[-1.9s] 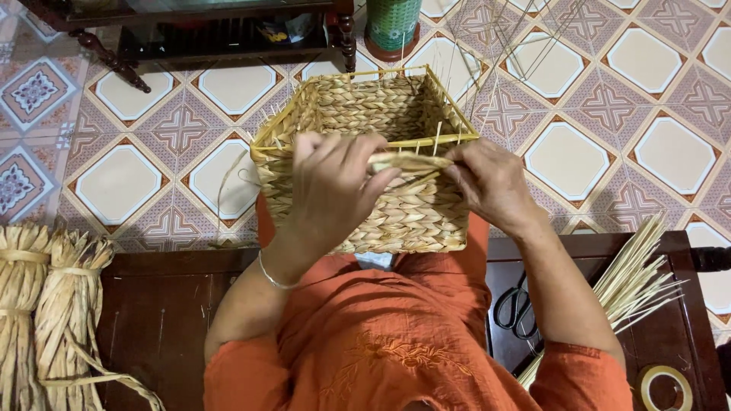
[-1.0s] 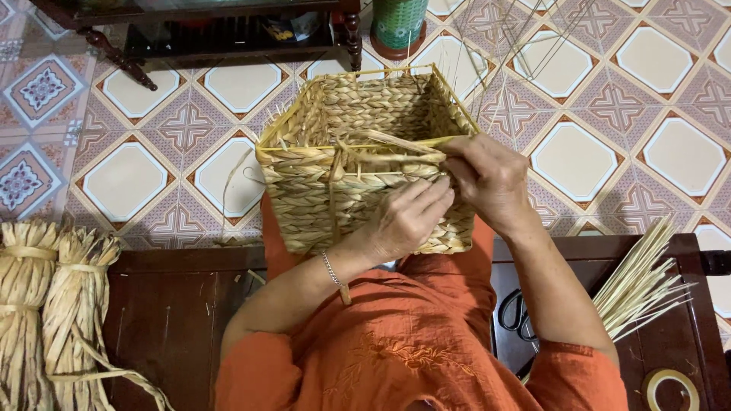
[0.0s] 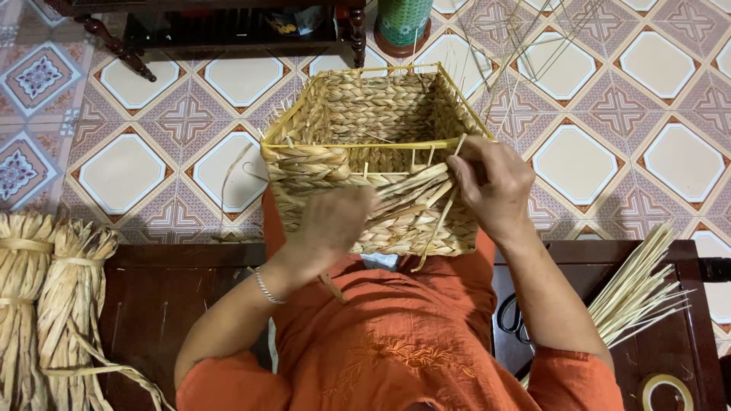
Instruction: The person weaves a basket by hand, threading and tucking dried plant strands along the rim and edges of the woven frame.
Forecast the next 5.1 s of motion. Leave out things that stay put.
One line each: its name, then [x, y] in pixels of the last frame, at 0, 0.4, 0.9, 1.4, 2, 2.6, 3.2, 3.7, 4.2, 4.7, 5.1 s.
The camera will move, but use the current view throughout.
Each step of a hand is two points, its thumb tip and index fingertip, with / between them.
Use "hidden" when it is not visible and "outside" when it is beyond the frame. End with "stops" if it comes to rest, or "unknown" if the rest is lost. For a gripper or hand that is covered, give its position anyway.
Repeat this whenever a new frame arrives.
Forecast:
dried weaving strands: [407, 187] [390, 174] [397, 178] [393, 153] [393, 170] [413, 184] [405, 184] [381, 179] [398, 178] [408, 170] [440, 168]
left hand: [372, 199]/[361, 212] [429, 232]/[412, 199] [416, 200]/[413, 197] [444, 216]/[447, 200] [428, 183]/[433, 183] [398, 166]/[405, 154] [392, 196]/[378, 204] [410, 220]/[396, 191] [368, 190]/[374, 189] [391, 143]/[381, 143] [431, 194]/[436, 183]
right hand: [448, 155]/[459, 153] [432, 163]/[439, 153] [455, 158]/[443, 157] [442, 166]/[450, 160] [437, 165]/[438, 162] [434, 168]/[437, 165] [433, 161]/[438, 160] [429, 160]/[430, 156] [423, 182]/[423, 174] [426, 180]/[433, 174] [437, 201]/[439, 198]

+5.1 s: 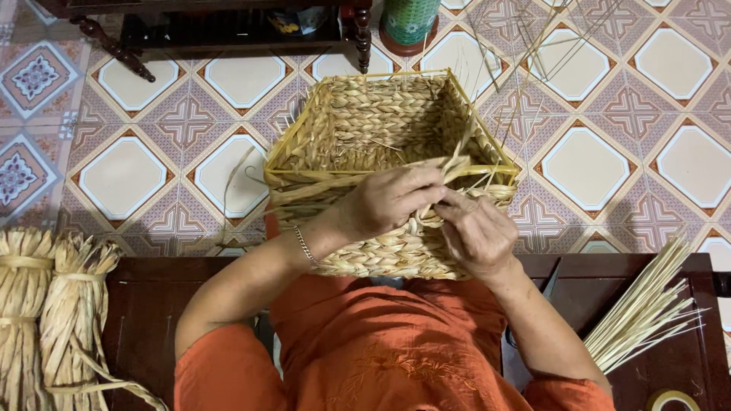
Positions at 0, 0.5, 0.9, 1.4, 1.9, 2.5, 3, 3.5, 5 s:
dried weaving strands: [445, 174] [437, 172] [428, 177] [446, 186] [428, 224] [443, 218] [438, 220] [434, 215] [424, 212]
left hand: [436, 201]/[442, 190] [418, 207]/[438, 201] [397, 231]/[424, 209] [379, 141]/[406, 131] [426, 209]/[462, 196] [438, 186]/[448, 174] [432, 202]/[449, 200] [410, 190]/[457, 162] [417, 167]/[413, 179]
right hand: [442, 207]/[445, 205] [437, 222]/[440, 216] [432, 225]/[436, 224] [437, 230]/[441, 233] [430, 240]/[441, 231] [464, 225]/[468, 229] [454, 235]/[459, 238] [450, 224]/[465, 214] [460, 214]/[466, 209]

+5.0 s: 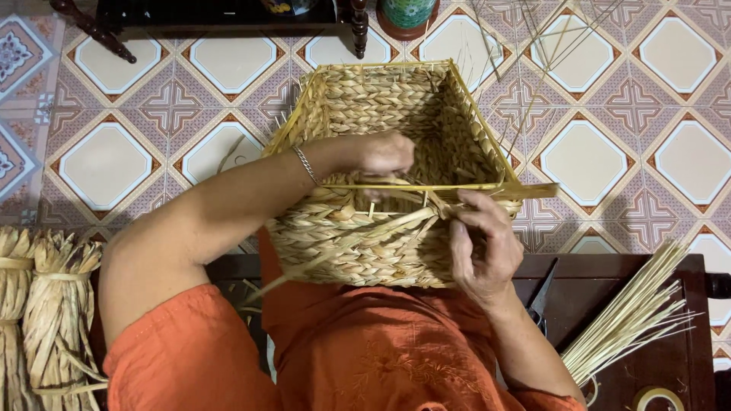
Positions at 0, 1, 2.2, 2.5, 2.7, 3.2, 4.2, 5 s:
woven rectangular basket: [386, 177] [385, 171] [383, 161] [382, 164] [385, 166] [381, 165] [385, 162] [382, 158]
dried weaving strands: [420, 210] [403, 201] [393, 186] [393, 186] [389, 172] [388, 186] [455, 173] [446, 192]
left hand: [412, 160]/[408, 173] [401, 185]/[372, 185] [367, 154]/[368, 159] [383, 171]/[367, 172] [377, 155]/[361, 164] [373, 128]/[382, 127] [418, 187]/[407, 178] [415, 181]/[414, 179]
right hand: [458, 216]/[465, 212] [500, 207]/[524, 188] [490, 176]/[519, 157] [429, 183]/[438, 180] [390, 182]/[400, 165] [438, 177]/[432, 171] [560, 174]/[532, 181] [455, 244]/[477, 228]

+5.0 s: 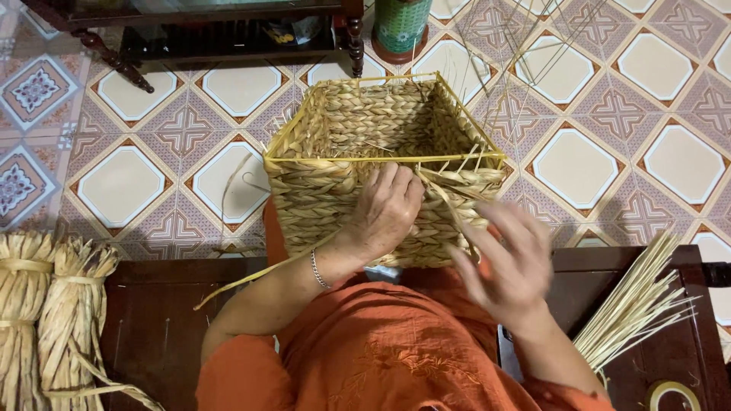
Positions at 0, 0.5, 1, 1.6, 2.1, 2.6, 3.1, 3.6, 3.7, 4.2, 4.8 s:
dried weaving strands: [440, 196] [421, 177] [420, 179] [425, 182] [428, 184] [428, 191] [428, 196] [428, 204] stops
left hand: [412, 191]/[411, 189] [398, 186]/[395, 195] [393, 173]/[390, 174] [404, 147]/[403, 153] [414, 174]/[404, 176] [409, 188]/[415, 173] [408, 191]/[421, 190] [417, 192]/[443, 174] [425, 179]/[446, 174] [439, 181]/[437, 176] [435, 173]/[446, 147]
right hand: [450, 243]/[466, 223] [452, 187]/[442, 169] [454, 190]/[451, 180] [446, 200]/[449, 192] [447, 199]/[452, 194] [447, 206]/[452, 199] [448, 208]/[452, 203] [446, 217]/[451, 212] [446, 219]/[452, 212] [441, 217]/[447, 212] [442, 206]/[455, 209]

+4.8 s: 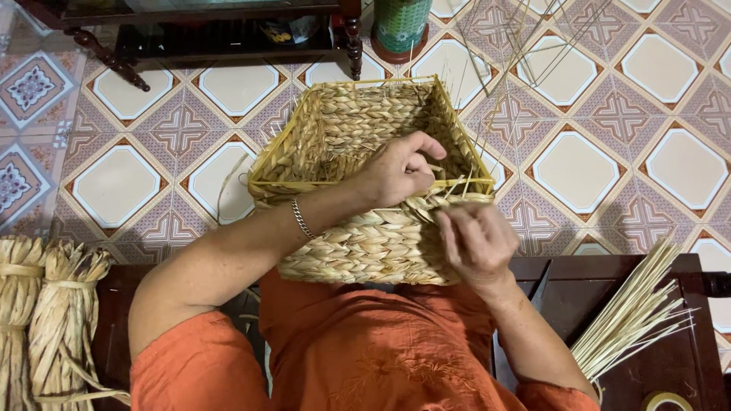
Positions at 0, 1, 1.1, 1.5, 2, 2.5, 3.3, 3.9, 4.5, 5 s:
dried weaving strands: [425, 209] [412, 207] [413, 211] [435, 229] [421, 204] [426, 206] [432, 201] [439, 198] [445, 209] [442, 200]
left hand: [429, 180]/[440, 153] [425, 180]/[448, 155] [426, 181]/[448, 153] [421, 193]/[442, 157] [427, 186]/[442, 155] [405, 209]/[423, 185] [423, 187]/[418, 189] [408, 194]/[430, 194] [428, 195]/[426, 183] [423, 202]/[424, 189]
right hand: [436, 213]/[449, 216] [420, 221]/[429, 220] [417, 227]/[428, 226] [471, 266]/[477, 254] [423, 221]/[434, 196] [448, 208]/[448, 204] [441, 215]/[445, 210] [461, 200]/[463, 190] [463, 189]/[470, 187] [444, 200]/[462, 187]

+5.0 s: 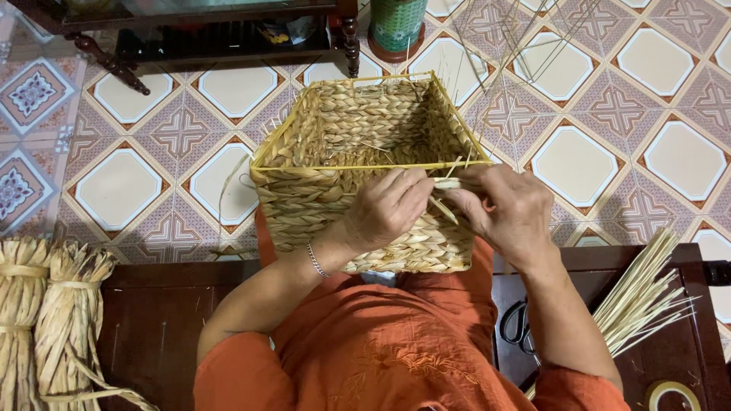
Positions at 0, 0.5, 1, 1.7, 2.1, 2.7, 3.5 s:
dried weaving strands: [445, 191] [437, 193] [447, 196] [462, 185] [467, 177] [454, 184] [449, 184]
left hand: [427, 194]/[428, 180] [425, 192]/[421, 180] [425, 164]/[435, 151] [427, 185]/[447, 170] [449, 177]/[449, 163] [429, 154]/[426, 158] [429, 163]/[425, 154]
right hand: [448, 191]/[465, 178] [442, 179]/[465, 182] [439, 221]/[462, 192] [485, 177]/[493, 177] [491, 165]/[494, 166] [474, 171]/[484, 180] [476, 181]/[485, 187]

